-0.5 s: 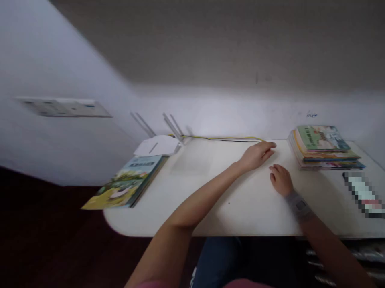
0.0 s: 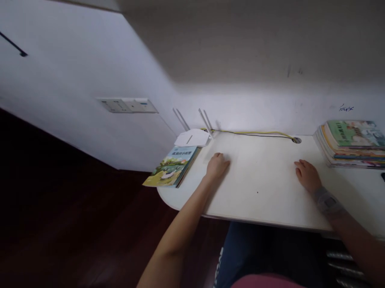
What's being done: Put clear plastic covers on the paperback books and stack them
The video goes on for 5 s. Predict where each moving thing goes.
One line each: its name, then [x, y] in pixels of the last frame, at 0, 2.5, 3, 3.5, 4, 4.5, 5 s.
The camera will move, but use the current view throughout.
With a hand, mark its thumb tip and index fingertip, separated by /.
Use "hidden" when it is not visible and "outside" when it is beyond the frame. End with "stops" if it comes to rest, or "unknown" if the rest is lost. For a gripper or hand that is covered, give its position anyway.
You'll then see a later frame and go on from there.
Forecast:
light blue illustrated paperback: [172, 166] [173, 165] [228, 167] [292, 169] [277, 162] [256, 171] [256, 173]
left hand: [229, 161]/[226, 157] [159, 172]/[149, 173] unknown
right hand: [298, 168]/[295, 163] [297, 196]/[298, 186] [296, 195]/[295, 182] [298, 182]/[297, 172] [275, 179]/[279, 163] [239, 196]/[244, 179] [269, 195]/[271, 179]

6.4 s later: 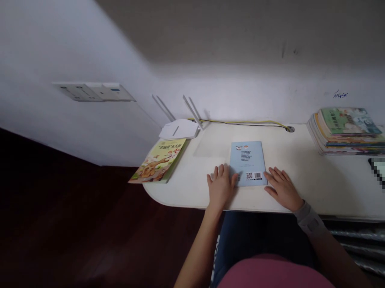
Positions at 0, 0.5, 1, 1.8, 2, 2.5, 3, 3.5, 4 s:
light blue illustrated paperback: [248, 164] [248, 164] [250, 160] [254, 163] [254, 160] [255, 163] [255, 164] [255, 166] [258, 168]
clear plastic book cover: [227, 156] [227, 156] [227, 156] hidden hidden hidden [293, 162] [296, 159] [297, 160]
left hand: [236, 174]/[229, 168] [239, 176]/[230, 168] [257, 173]/[241, 151] [285, 183]/[285, 171] [262, 178]/[259, 163] [280, 185]/[281, 167] [283, 184]/[284, 171] [288, 185]/[286, 171] [290, 187]/[288, 172]
right hand: [267, 187]/[265, 174] [267, 187]/[264, 174] [266, 187]/[264, 174] [289, 184]/[287, 173] [289, 184]/[287, 174] [290, 184]/[287, 173] [293, 180]/[291, 167] [297, 178]/[294, 163] [289, 187]/[295, 169]

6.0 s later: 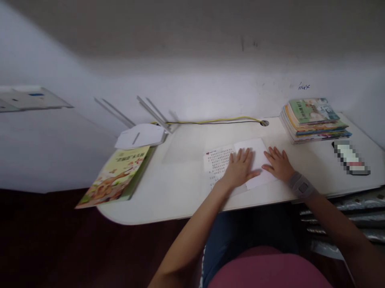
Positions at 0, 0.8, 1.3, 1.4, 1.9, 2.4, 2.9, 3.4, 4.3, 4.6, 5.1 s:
light blue illustrated paperback: [236, 166] [241, 165] [242, 166] [244, 166] [245, 165] [247, 165] [248, 165] [250, 164] [266, 163] stops
clear plastic book cover: [259, 158] [256, 159] [256, 160] [257, 160] [260, 160] [260, 160] [260, 160] [228, 166] [226, 169] stops
left hand: [259, 173]/[252, 152] [219, 179]/[210, 165] [220, 179]/[213, 169] [220, 179]/[213, 169] [221, 179]/[214, 169] [220, 179]/[214, 168] [220, 179]/[215, 169] [213, 177]/[208, 174] [198, 177]/[198, 179] [241, 176]/[239, 165] [257, 183]/[249, 169]
right hand: [263, 166]/[265, 152] [246, 183]/[246, 164] [249, 182]/[249, 165] [251, 181]/[250, 165] [243, 189]/[243, 173] [245, 190]/[245, 173] [246, 189]/[247, 172] [247, 185]/[247, 173] [278, 168]/[272, 157] [280, 163]/[277, 156] [288, 164]/[282, 158]

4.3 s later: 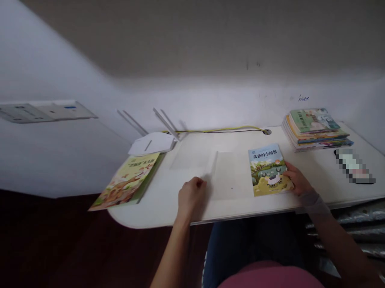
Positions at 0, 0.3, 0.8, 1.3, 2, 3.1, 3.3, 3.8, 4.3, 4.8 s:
light blue illustrated paperback: [269, 170] [269, 170] [269, 169] [266, 169] [260, 171] [263, 174] [263, 174] [262, 175] [261, 174] [259, 174]
clear plastic book cover: [230, 175] [229, 173] [229, 175] [228, 172] [220, 173] stops
left hand: [204, 182]/[203, 185] [245, 183]/[243, 171] [261, 190]/[252, 175] [252, 189]/[249, 175] [236, 187]/[227, 174] [237, 188]/[227, 176] unknown
right hand: [281, 174]/[275, 163] [282, 169]/[280, 163] [290, 170]/[285, 165] [245, 168]/[240, 159] [232, 177]/[226, 165] [242, 162]/[243, 154] [242, 162]/[243, 154] [240, 160]/[242, 154] [241, 166]/[243, 154] [244, 185]/[243, 168]

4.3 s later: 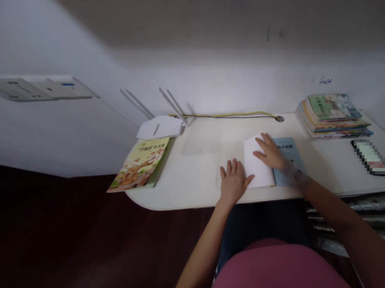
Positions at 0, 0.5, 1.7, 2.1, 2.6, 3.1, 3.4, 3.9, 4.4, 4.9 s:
light blue illustrated paperback: [275, 162] [273, 162] [271, 163] [269, 164] [265, 165] [265, 166] [265, 166] [270, 163] [275, 163] [268, 163]
clear plastic book cover: [233, 160] [233, 162] [232, 163] [233, 163] [236, 164] [236, 166] [234, 167] [248, 158] [278, 163] [269, 159]
left hand: [252, 176]/[239, 163] [236, 173]/[231, 162] [237, 174]/[230, 162] [237, 174]/[229, 162] [235, 178]/[226, 164] [235, 178]/[226, 164] [223, 172]/[212, 163] [226, 153]/[237, 155] [295, 174]/[287, 154] [254, 143]/[248, 142]
right hand: [254, 153]/[255, 141] [257, 172]/[256, 155] [254, 158]/[254, 141] [255, 156]/[255, 141] [257, 167]/[260, 150] [249, 173]/[256, 154] [248, 172]/[255, 155] [257, 194]/[260, 164] [300, 167]/[301, 157] [287, 150]/[282, 141]

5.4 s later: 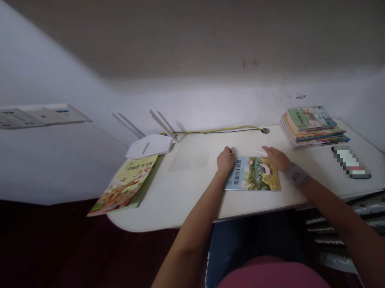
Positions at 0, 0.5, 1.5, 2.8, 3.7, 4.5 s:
light blue illustrated paperback: [253, 174] [255, 173] [253, 172] [253, 173] [253, 173] [241, 157]
clear plastic book cover: [253, 170] [255, 171] [253, 171] [253, 172] [253, 173] [241, 157]
left hand: [232, 154]/[231, 152] [252, 163]/[252, 160] [232, 161]/[226, 151] [256, 164]/[253, 156] [244, 155]/[237, 158] [221, 160]/[219, 159]
right hand: [271, 155]/[263, 148] [260, 159]/[256, 153] [264, 164]/[263, 155] [265, 153]/[264, 152] [261, 169]/[260, 157] [271, 156]/[266, 150]

